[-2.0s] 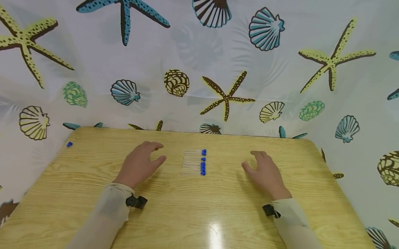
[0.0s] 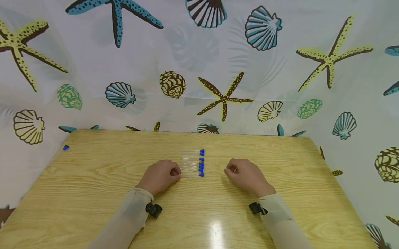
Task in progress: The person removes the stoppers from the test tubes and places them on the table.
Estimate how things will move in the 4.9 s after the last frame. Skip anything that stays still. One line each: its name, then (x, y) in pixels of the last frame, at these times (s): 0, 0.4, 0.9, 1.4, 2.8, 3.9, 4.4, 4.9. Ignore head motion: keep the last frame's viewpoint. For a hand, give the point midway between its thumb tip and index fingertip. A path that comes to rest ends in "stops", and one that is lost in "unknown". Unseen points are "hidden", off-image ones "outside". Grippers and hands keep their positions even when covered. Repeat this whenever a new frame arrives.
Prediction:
clear glass test tube: (190, 175) (188, 177) (190, 176) (194, 171) (200, 171) (204, 168) stops
blue stopper: (201, 175) (200, 176) (202, 174) (207, 170) (214, 169) (219, 167) stops
left hand: (173, 170) (171, 171) (172, 171) (175, 169) (179, 168) (185, 165) stops
right hand: (212, 167) (212, 168) (213, 167) (211, 165) (204, 165) stops

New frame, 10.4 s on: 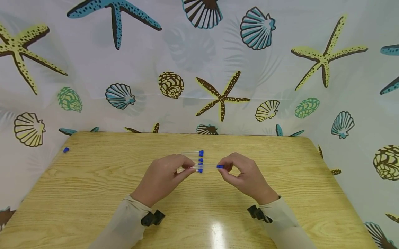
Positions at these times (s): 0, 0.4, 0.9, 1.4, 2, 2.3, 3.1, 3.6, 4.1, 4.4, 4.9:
clear glass test tube: (204, 167) (204, 167) (201, 166) (192, 175) (191, 180) (189, 180) stops
blue stopper: (220, 167) (220, 167) (223, 164) (225, 161) (225, 160) (225, 161) (237, 159) (247, 169) (244, 175) stops
left hand: (185, 165) (185, 165) (182, 164) (175, 172) (174, 173) stops
right hand: (207, 164) (207, 165) (210, 162) (211, 159) (212, 158) (212, 158) (222, 158) (232, 166) (230, 170) stops

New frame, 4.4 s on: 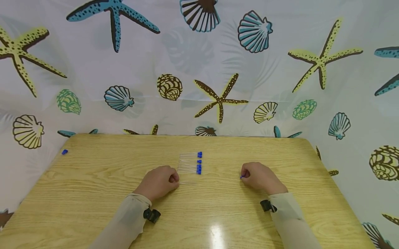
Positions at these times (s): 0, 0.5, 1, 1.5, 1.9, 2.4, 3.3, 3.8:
clear glass test tube: (188, 172) (188, 172) (188, 172) (188, 172) (188, 172) (188, 172) (186, 165) (190, 155)
blue stopper: (199, 172) (199, 172) (199, 172) (199, 172) (199, 172) (199, 172) (197, 164) (203, 153)
left hand: (170, 176) (170, 176) (170, 176) (170, 174) (168, 168) (173, 165) (171, 162) (174, 154)
right hand: (228, 173) (228, 174) (227, 174) (230, 165) (227, 162) (228, 162) (226, 162) (220, 158)

